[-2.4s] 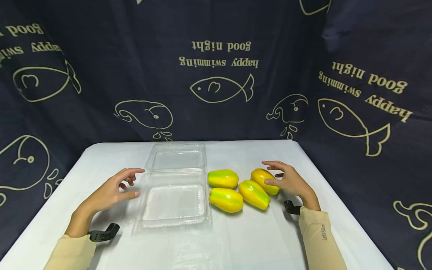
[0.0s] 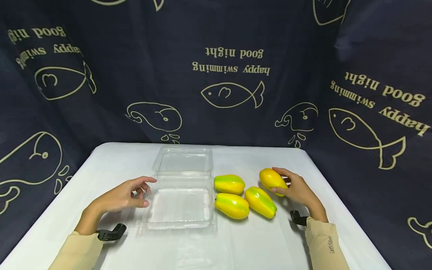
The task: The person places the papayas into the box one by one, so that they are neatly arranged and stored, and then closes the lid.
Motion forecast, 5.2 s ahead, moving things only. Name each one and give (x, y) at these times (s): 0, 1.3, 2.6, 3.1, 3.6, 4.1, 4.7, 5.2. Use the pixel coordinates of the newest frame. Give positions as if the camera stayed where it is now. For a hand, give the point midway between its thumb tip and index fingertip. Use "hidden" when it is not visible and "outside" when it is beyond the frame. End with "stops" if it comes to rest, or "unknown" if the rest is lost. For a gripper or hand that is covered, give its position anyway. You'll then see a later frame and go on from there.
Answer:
yellow papaya: (273, 181) (245, 169) (192, 182) (183, 191) (175, 200) (170, 206) (167, 210) (164, 212)
right hand: (274, 179) (244, 169) (189, 180) (178, 190) (170, 200) (165, 205) (162, 208) (160, 211)

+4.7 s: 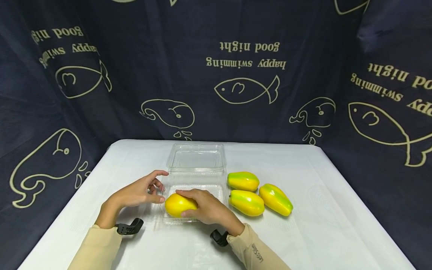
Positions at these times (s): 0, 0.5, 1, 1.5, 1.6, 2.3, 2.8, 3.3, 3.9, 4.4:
right hand: (178, 204) (176, 207) (176, 205) (175, 203) (175, 203) (197, 178) (225, 162) (247, 158) (271, 164) (271, 175)

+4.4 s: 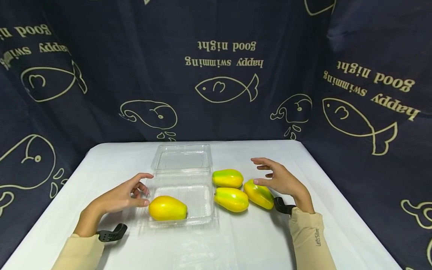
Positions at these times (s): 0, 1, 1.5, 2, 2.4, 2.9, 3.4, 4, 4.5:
yellow-green papaya: (259, 194) (259, 194) (260, 193) (260, 193) (262, 191) (263, 186) (261, 178) (243, 172) (214, 171)
right hand: (253, 171) (254, 186) (254, 189) (254, 188) (255, 186) (257, 181) (257, 172) (239, 166) (209, 168)

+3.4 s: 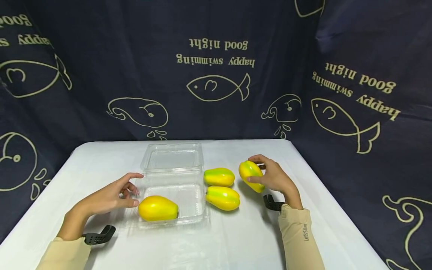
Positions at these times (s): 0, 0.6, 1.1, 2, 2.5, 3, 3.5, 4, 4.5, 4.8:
yellow-green papaya: (252, 176) (235, 170) (206, 170) (166, 180) (159, 179) (160, 183) (159, 187) (158, 187) (158, 188) (158, 190)
right hand: (248, 170) (231, 165) (201, 166) (158, 178) (151, 177) (152, 182) (150, 186) stops

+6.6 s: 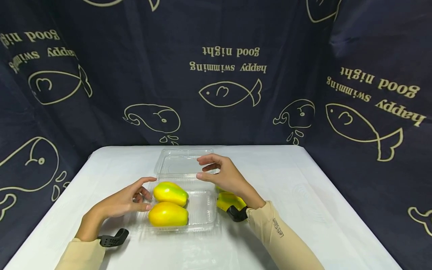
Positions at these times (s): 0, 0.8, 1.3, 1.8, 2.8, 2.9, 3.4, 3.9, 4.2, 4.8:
right hand: (197, 170) (224, 171) (231, 170) (237, 174) (243, 194) (243, 196) (241, 200) (238, 203) stops

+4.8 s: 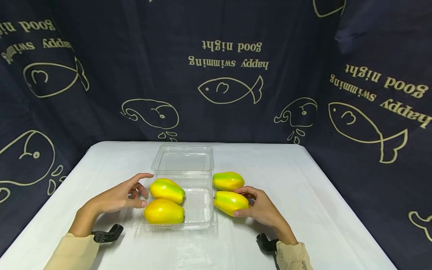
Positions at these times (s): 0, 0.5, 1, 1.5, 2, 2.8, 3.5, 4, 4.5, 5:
yellow-green papaya: (232, 204) (234, 203) (237, 198) (233, 186) (224, 175) (212, 171) (207, 172) (200, 176) (197, 178) (195, 184)
right hand: (234, 204) (236, 203) (240, 197) (237, 187) (227, 176) (215, 171) (209, 173) (204, 176) (200, 177) (197, 183)

